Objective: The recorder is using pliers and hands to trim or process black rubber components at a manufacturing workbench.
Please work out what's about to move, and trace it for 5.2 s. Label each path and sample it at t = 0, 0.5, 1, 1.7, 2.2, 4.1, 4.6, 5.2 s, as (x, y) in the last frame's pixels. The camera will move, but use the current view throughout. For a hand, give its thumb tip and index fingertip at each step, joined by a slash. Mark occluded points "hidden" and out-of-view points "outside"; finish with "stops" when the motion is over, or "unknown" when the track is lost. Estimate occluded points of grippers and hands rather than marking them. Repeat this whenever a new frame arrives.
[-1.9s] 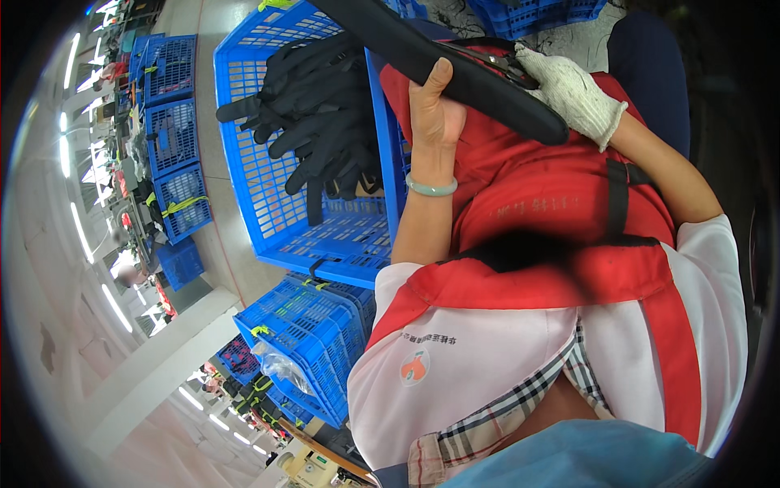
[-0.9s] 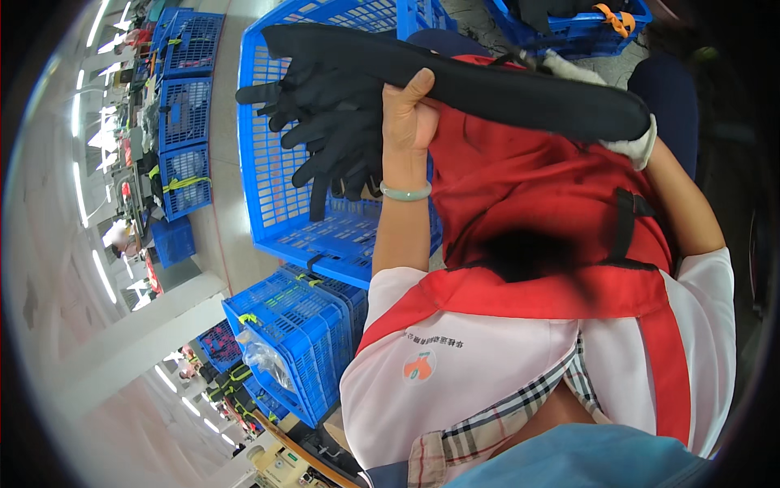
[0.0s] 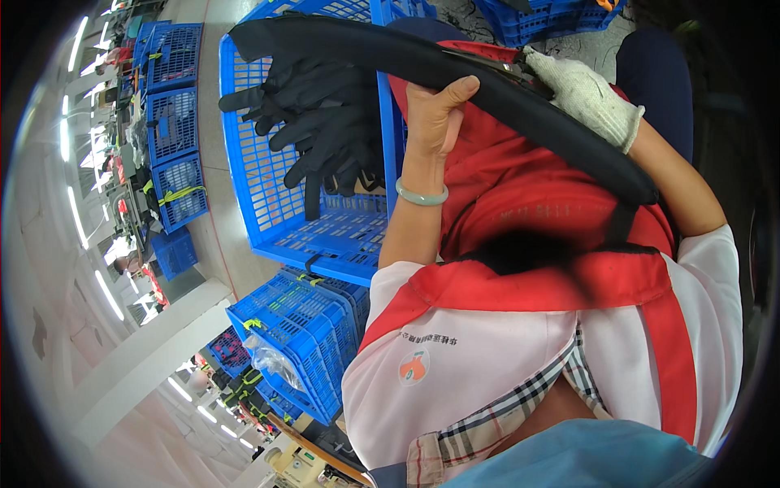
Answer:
black padded strap: (461, 73) (468, 82) (478, 85) (521, 2) outside hidden hidden hidden
black padded strap: hidden hidden hidden hidden hidden hidden (327, 119) (381, 59)
black-handled scissors: (512, 71) (513, 73) (503, 62) outside outside hidden (484, 0) (504, 33)
left hand: (475, 84)/(453, 58) (462, 74)/(439, 52) (470, 77)/(451, 55) (556, 122)/(563, 106) (567, 117)/(575, 104) (402, 118)/(402, 116) (382, 131)/(369, 110) (463, 89)/(446, 65)
right hand: (532, 94)/(523, 61) (530, 95)/(520, 61) (515, 82)/(511, 49) outside outside (542, 83)/(532, 64) (481, 40)/(483, 33) (492, 83)/(481, 53)

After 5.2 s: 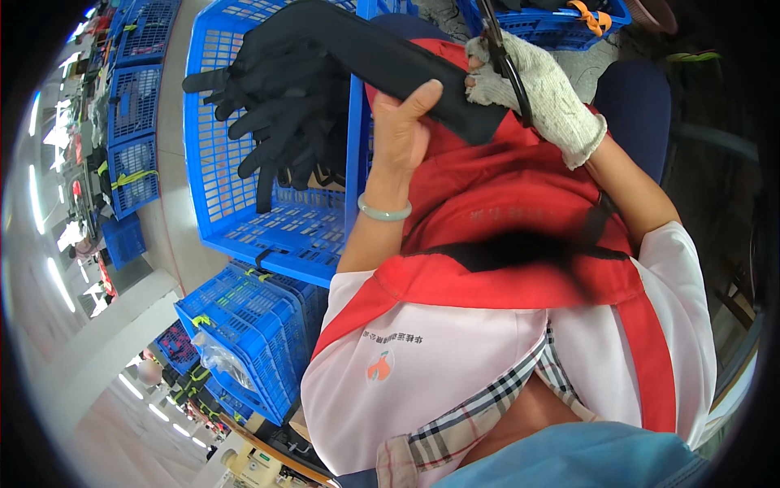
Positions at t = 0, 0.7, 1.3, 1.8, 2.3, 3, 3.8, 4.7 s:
black padded strap: (363, 51) (367, 56) (370, 49) (364, 49) (369, 42) (373, 35) (375, 54) (377, 52)
black-handled scissors: (497, 43) (508, 110) (503, 108) (504, 105) (492, 97) (494, 91) (495, 97) (490, 86)
left hand: (444, 92)/(430, 66) (439, 99)/(425, 69) (446, 100)/(434, 73) (431, 88)/(420, 64) (441, 88)/(428, 64) (434, 79)/(423, 55) (428, 90)/(414, 63) (439, 83)/(421, 56)
right hand: (475, 91)/(468, 59) (515, 167)/(525, 117) (509, 165)/(518, 118) (505, 142)/(519, 119) (492, 152)/(499, 93) (498, 140)/(506, 89) (506, 124)/(512, 102) (509, 116)/(505, 82)

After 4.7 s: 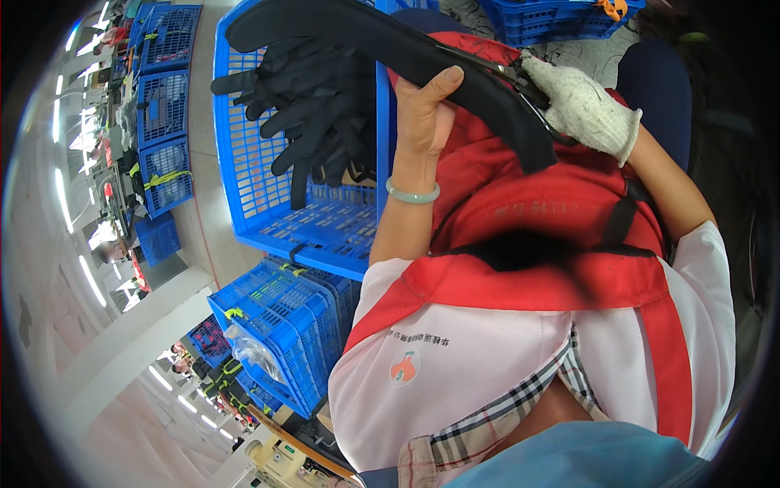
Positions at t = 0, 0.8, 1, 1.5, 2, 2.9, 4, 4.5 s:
black-handled scissors: (512, 76) (512, 78) (511, 76) (506, 76) (514, 66) (495, 65) (498, 58) (492, 61)
left hand: (459, 74)/(439, 48) (468, 81)/(451, 58) (437, 68)/(425, 49) (438, 74)/(426, 54) (432, 70)/(418, 51) (436, 72)/(421, 47) (435, 67)/(416, 44) (443, 70)/(420, 44)
right hand: (533, 105)/(526, 70) (521, 98)/(519, 69) (522, 102)/(522, 75) (525, 101)/(517, 63) (535, 112)/(534, 59) (518, 98)/(505, 54) (520, 98)/(506, 37) (503, 84)/(499, 46)

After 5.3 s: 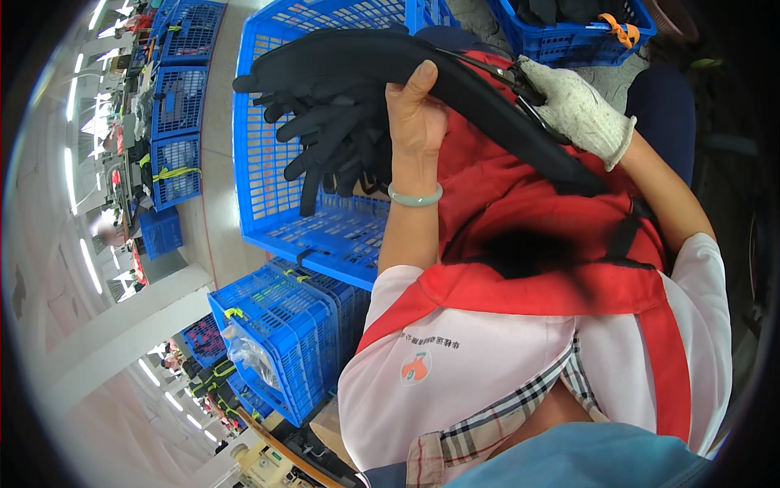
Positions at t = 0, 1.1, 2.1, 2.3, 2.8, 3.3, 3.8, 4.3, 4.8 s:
black padded strap: (436, 71) (450, 69) (456, 69) (462, 70) (465, 73) (461, 64) (461, 53) (448, 34) (457, 23)
black-handled scissors: (512, 79) (509, 77) (520, 81) (524, 82) (518, 78) (519, 75) (528, 66) (540, 44) (546, 31)
left hand: (435, 71)/(420, 54) (448, 62)/(430, 43) (448, 62)/(435, 45) (448, 60)/(433, 44) (461, 64)/(442, 42) (445, 54)/(428, 37) (465, 53)/(448, 31) (469, 38)/(450, 14) (445, 19)/outside
right hand: (518, 99)/(520, 72) (520, 125)/(526, 74) (531, 135)/(536, 78) (531, 136)/(539, 82) (523, 121)/(533, 81) (528, 126)/(536, 72) (531, 111)/(543, 80) (546, 106)/(548, 57) (555, 85)/(559, 44)

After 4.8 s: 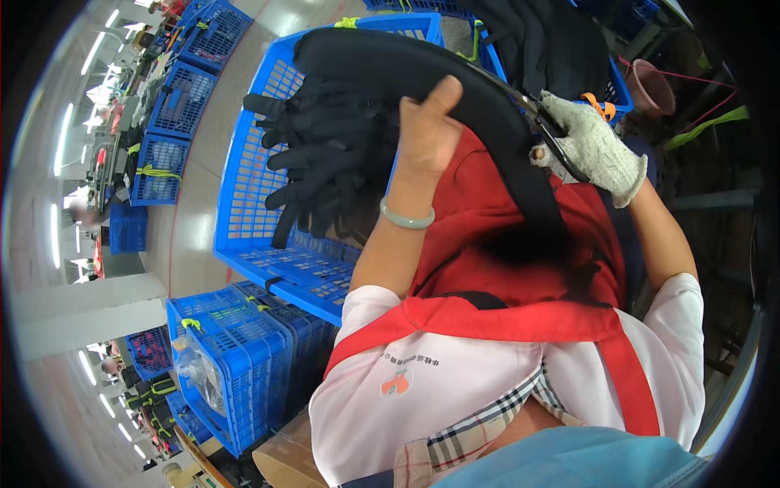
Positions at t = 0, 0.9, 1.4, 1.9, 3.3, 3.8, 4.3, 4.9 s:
black padded strap: (468, 91) (483, 75) (506, 78) (514, 54) (472, 92) (480, 82) (485, 96) (488, 117)
black-handled scissors: (531, 106) (545, 93) (557, 89) (560, 67) (501, 93) (513, 91) (517, 92) (521, 80)
left hand: (461, 86)/(450, 68) (493, 79)/(481, 51) (483, 53)/(469, 22) (462, 13)/outside (461, 61)/(446, 18) (452, 22)/outside (461, 38)/(454, 14) (483, 44)/(479, 20)
right hand: (531, 149)/(540, 118) (549, 146)/(556, 110) (547, 137)/(561, 78) (555, 121)/(563, 65) (484, 145)/(486, 92) (490, 130)/(499, 106) (493, 129)/(497, 104) (507, 113)/(500, 110)

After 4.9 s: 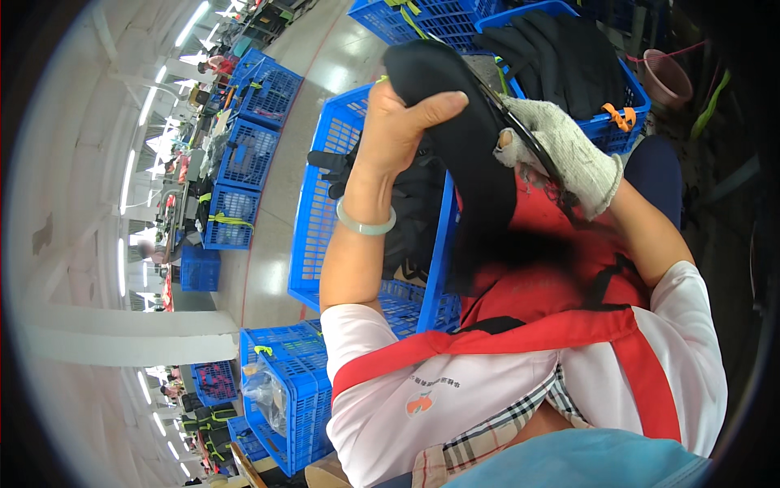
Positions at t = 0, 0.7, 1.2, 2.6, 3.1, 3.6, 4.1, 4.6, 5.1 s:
black padded strap: (475, 152) (504, 201) (513, 210) (528, 232) (538, 237) (536, 241) (517, 220) (511, 215) (510, 216)
black-handled scissors: (505, 115) (553, 150) (572, 166) (602, 179) (616, 173) (613, 157) (579, 146) (550, 165) (563, 162)
left hand: (458, 98)/(453, 79) (509, 137)/(509, 131) (523, 150)/(523, 149) (559, 181)/(560, 174) (574, 190)/(577, 181) (577, 195)/(579, 184) (525, 147)/(528, 146) (504, 136)/(507, 136) (505, 139)/(509, 138)
right hand: (496, 145)/(497, 143) (552, 193)/(568, 148) (568, 196)/(582, 156) (604, 211)/(614, 189) (619, 206)/(626, 183) (623, 195)/(625, 155) (587, 187)/(587, 151) (541, 207)/(563, 173) (553, 192)/(565, 187)

